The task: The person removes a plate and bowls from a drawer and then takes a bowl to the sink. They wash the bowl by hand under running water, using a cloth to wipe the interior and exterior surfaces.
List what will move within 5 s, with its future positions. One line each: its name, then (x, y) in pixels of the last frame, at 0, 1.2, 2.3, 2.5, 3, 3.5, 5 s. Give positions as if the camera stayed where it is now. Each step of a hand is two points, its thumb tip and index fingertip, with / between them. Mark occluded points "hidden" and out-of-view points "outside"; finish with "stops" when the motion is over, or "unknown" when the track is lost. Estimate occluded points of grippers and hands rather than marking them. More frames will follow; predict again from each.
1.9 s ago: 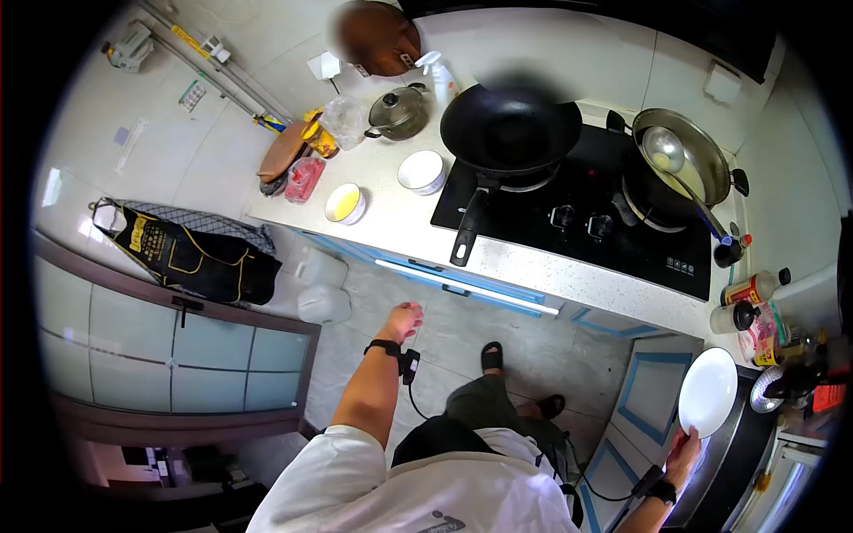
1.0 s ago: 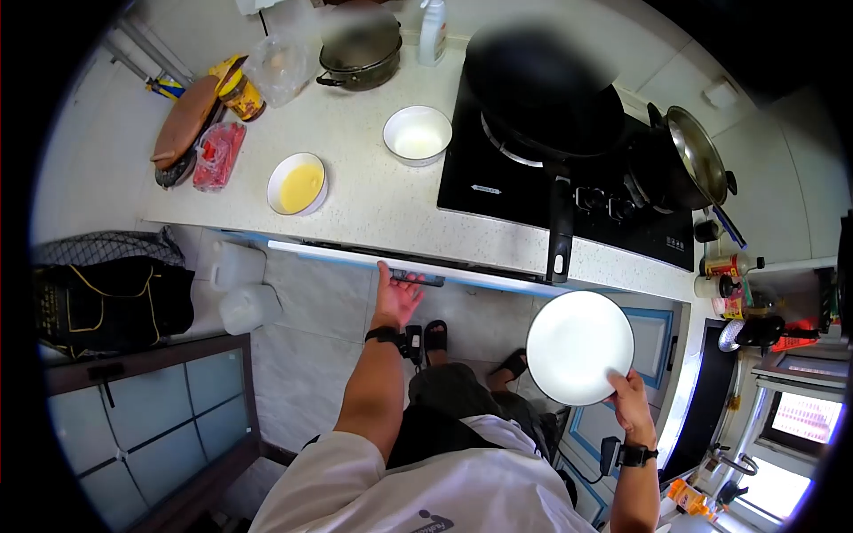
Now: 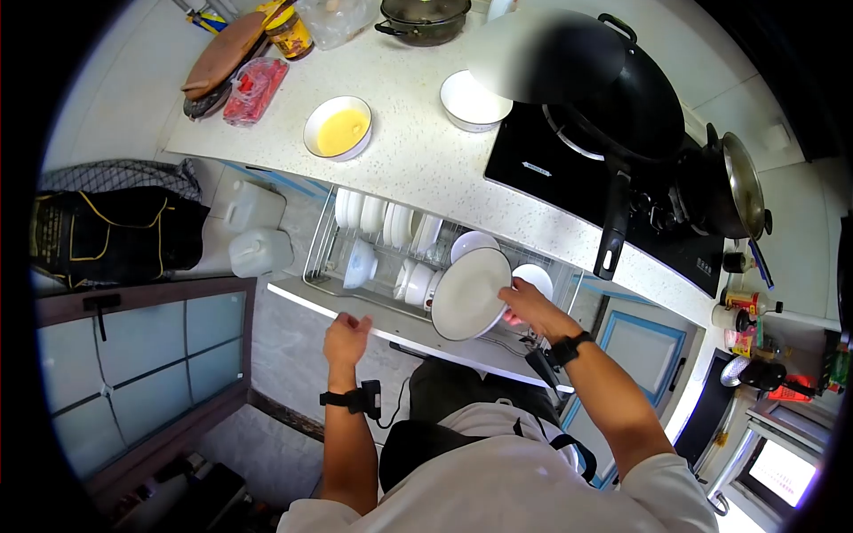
white plate with dark rim: (471, 293) (420, 238) hidden hidden hidden hidden hidden
white ceramic bowl: hidden hidden outside outside outside outside (663, 396)
left hand: (379, 320)/(361, 325) (432, 239)/(425, 240) (432, 253)/(427, 246) (477, 268)/(470, 257) (514, 297)/(501, 286) (499, 282)/(491, 274) (610, 365)/(610, 347)
right hand: (500, 291)/(499, 293) (587, 384)/(588, 382) (634, 434)/(625, 432) (647, 484)/(640, 479) outside outside (601, 425)/(618, 406)

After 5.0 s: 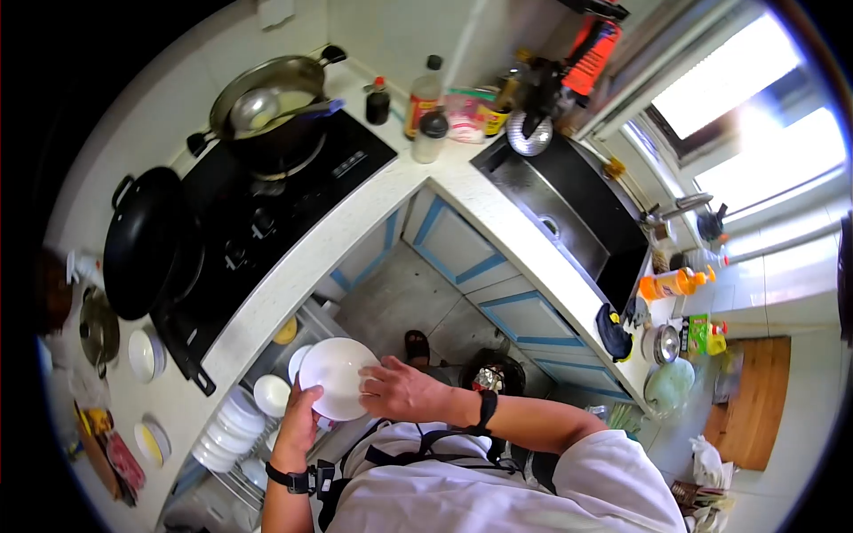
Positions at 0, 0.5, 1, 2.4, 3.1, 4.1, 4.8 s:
white ceramic bowl: (339, 378) (569, 218) (331, 400) (260, 412) (264, 462) (258, 467) (258, 467)
left hand: (318, 389)/(320, 366) (327, 380)/(332, 359) (347, 422)/(333, 393) (278, 422)/(278, 422) (264, 464)/(270, 464) (278, 430)/(274, 427) (286, 405)/(288, 406)
right hand: (381, 420)/(366, 399) (572, 234)/(567, 224) (374, 412)/(363, 398) (456, 400)/(456, 391) (400, 389)/(402, 381) (421, 391)/(421, 384) (432, 403)/(433, 394)

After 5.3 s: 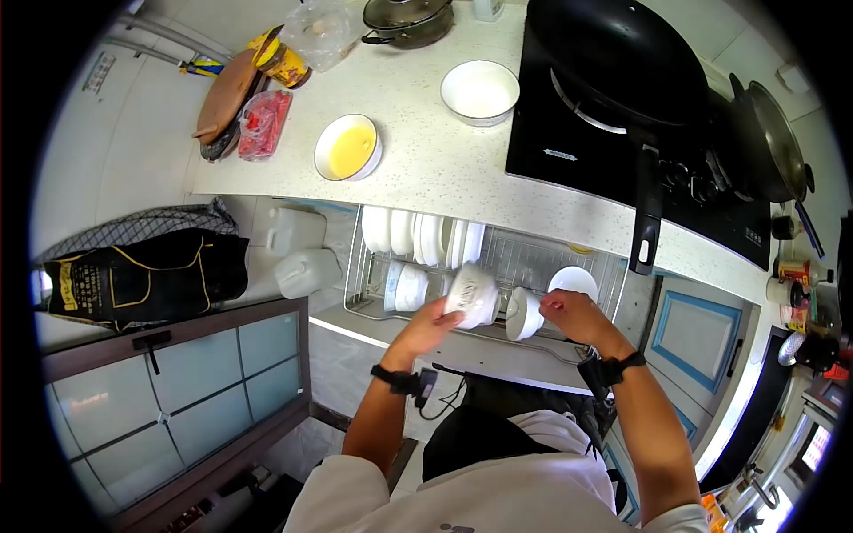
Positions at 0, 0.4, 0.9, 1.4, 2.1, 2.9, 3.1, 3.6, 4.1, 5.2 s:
white bowl with grey pattern: (472, 294) (417, 296) (421, 291) stops
left hand: (462, 316)/(465, 305) (407, 303)/(414, 294) (413, 285)/(415, 279) (417, 284)/(422, 279) (419, 285)/(411, 278) (441, 302)/(418, 279) (442, 300)/(419, 278) (431, 296)/(424, 279) (413, 278)/(420, 281) (528, 322)/(537, 306)
right hand: (544, 311)/(546, 308) (515, 313)/(520, 311) (505, 313)/(511, 311) (501, 305)/(504, 305) (535, 288)/(542, 295) (651, 413)/(653, 413) (645, 426)/(648, 424) (635, 394)/(639, 392) (624, 391)/(626, 390) (652, 422)/(652, 420)

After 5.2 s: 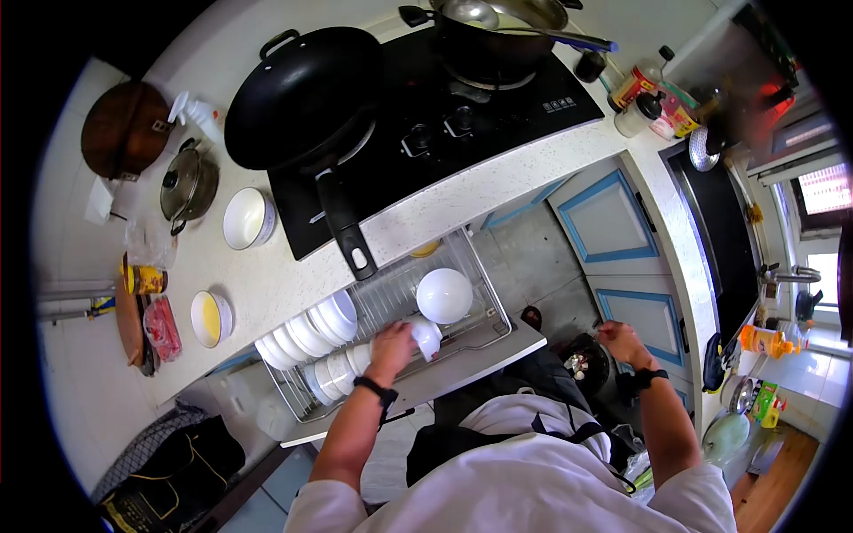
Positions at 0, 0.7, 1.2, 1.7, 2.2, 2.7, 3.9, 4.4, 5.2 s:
white bowl with red flower: (444, 294) (433, 278) (459, 308) (452, 325) (439, 328) (439, 327) (439, 328) (425, 332) (420, 339)
white bowl with red flower and dark rim: (424, 337) (425, 329) (425, 329) (425, 329) (425, 329) (419, 335) (402, 346) stops
left hand: (413, 344)/(410, 327) (438, 303)/(435, 302) (461, 331)/(462, 328) (457, 329)/(461, 326) (437, 335)/(436, 341) (413, 338)/(414, 336) (445, 324)/(443, 330) (425, 329)/(423, 332) (399, 335)/(397, 333)
right hand: (600, 336)/(601, 333) (628, 374)/(629, 374) (624, 366)/(624, 366) (630, 364)/(629, 367) (620, 357)/(619, 359) stops

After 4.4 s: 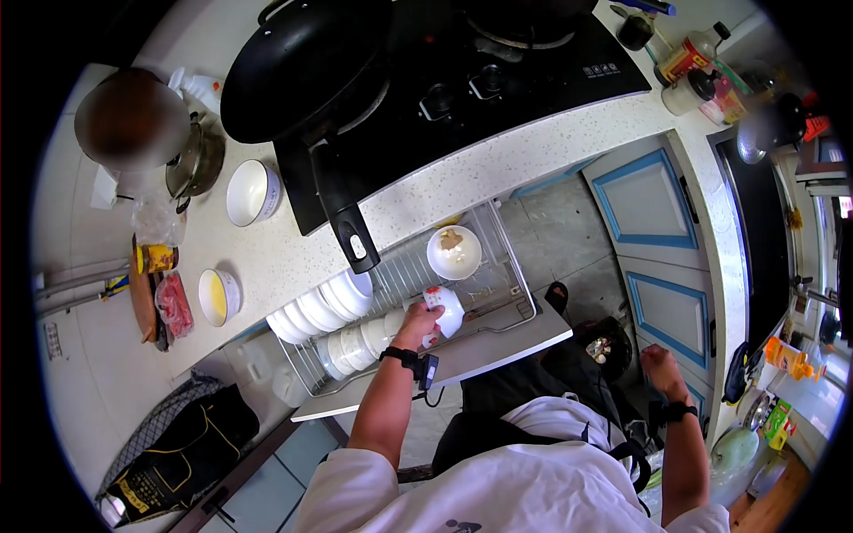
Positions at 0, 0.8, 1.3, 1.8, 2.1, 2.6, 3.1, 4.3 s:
small steel bowl: hidden hidden (757, 411) (757, 411) (757, 411) (750, 410) (748, 417) (647, 349)
larger steel bowl: hidden hidden (754, 410) (754, 410) (754, 410) (749, 409) (746, 416) (644, 356)
white bowl with dark rim: hidden hidden (755, 401) (751, 400) (749, 399) (746, 398) (738, 409) (608, 351)
left hand: (444, 308)/(442, 311) (416, 312)/(414, 309) (412, 331)/(411, 335) (420, 336)/(416, 330) (430, 331)/(427, 326) (457, 320)/(452, 320) (469, 335)/(464, 332) (566, 315)/(604, 304)
right hand: (646, 356)/(644, 359) (652, 355)/(650, 357) (734, 383)/(728, 388) (758, 362)/(765, 366) (765, 371)/(763, 377) (744, 411)/(737, 406) (737, 414)/(734, 407) (680, 329)/(653, 314)

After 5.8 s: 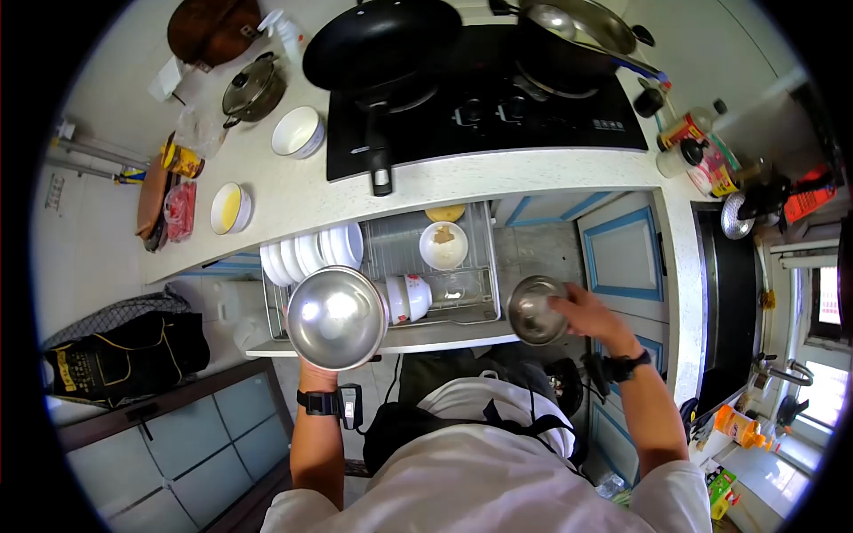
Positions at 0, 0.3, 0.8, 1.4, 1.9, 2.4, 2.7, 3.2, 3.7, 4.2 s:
small steel bowl: (538, 309) (452, 301) (442, 292) (437, 289) (428, 288) (416, 287) (435, 296) stops
larger steel bowl: (336, 317) (294, 332) (270, 335) (290, 324) (296, 324) (297, 315) (300, 313) (341, 302) (357, 291) (710, 304)
white bowl with dark rim: hidden hidden hidden hidden hidden hidden hidden hidden (346, 312) (368, 291)
left hand: (286, 309)/(319, 290) (255, 319)/(288, 303) (240, 319)/(284, 308) (256, 307)/(302, 300) (262, 307)/(306, 301) (261, 298)/(309, 293) (265, 295)/(310, 291) (307, 286)/(342, 285) (333, 290)/(355, 290) (333, 262)/(366, 266)
right hand: (551, 301)/(557, 296) (462, 301)/(478, 290) (449, 289)/(463, 280) (437, 296)/(457, 283) (414, 301)/(439, 279) (408, 301)/(418, 272) (430, 306)/(443, 288) (360, 302)/(376, 284) (391, 301)/(392, 269) (707, 324)/(700, 329)

